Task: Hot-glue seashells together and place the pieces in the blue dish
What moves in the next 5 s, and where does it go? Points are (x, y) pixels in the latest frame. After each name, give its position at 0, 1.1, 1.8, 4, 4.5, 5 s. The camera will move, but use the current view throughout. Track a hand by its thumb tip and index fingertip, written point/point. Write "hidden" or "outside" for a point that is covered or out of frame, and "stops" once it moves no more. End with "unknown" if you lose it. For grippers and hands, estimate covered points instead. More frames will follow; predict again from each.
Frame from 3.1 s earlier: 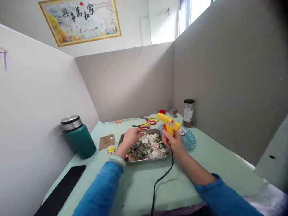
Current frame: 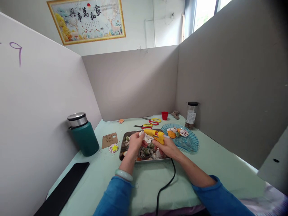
yellow hot glue gun: (156, 135) (156, 135) (157, 134) hidden (159, 142) (157, 127)
white shell piece with red mark: (142, 134) (142, 134) (142, 133) hidden (125, 159) (142, 132)

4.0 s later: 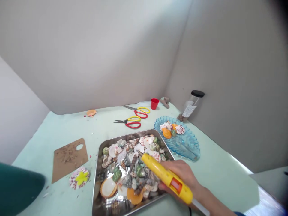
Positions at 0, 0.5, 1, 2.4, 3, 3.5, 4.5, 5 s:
yellow hot glue gun: hidden (166, 168) (164, 145) (165, 150) (167, 150) (166, 150) stops
white shell piece with red mark: hidden outside (145, 178) hidden (131, 151) (137, 157) (132, 157) (132, 157)

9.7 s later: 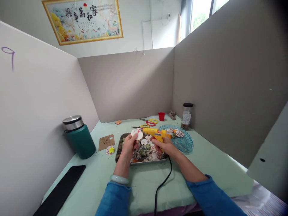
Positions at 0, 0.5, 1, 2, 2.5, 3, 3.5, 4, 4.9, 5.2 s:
left hand: (139, 134)/(137, 138) (140, 134)/(137, 138) (139, 133)/(137, 137) (141, 135)/(139, 139) (143, 136)/(142, 141) (142, 134)/(142, 140) (143, 135)/(143, 138) (144, 135)/(144, 139) (144, 137)/(144, 136) (143, 135)/(144, 135)

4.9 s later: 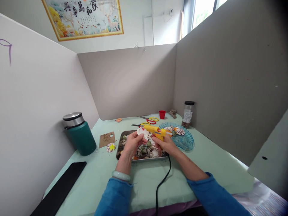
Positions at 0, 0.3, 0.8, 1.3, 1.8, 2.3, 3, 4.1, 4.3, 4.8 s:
left hand: (146, 134)/(145, 134) (144, 133)/(145, 133) (144, 132)/(145, 134) (144, 133)/(144, 134) (144, 133)/(145, 134) (144, 133)/(145, 134) (140, 132)/(140, 131) (138, 130)/(138, 131) stops

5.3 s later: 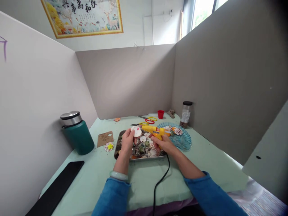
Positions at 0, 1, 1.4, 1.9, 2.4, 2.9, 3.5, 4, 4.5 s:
left hand: (136, 130)/(137, 131) (140, 132)/(139, 133) (139, 132)/(138, 133) (139, 132)/(138, 133) (139, 132)/(138, 134) (141, 132)/(141, 134) (144, 133)/(143, 134) (142, 132)/(142, 131) (142, 132)/(142, 131)

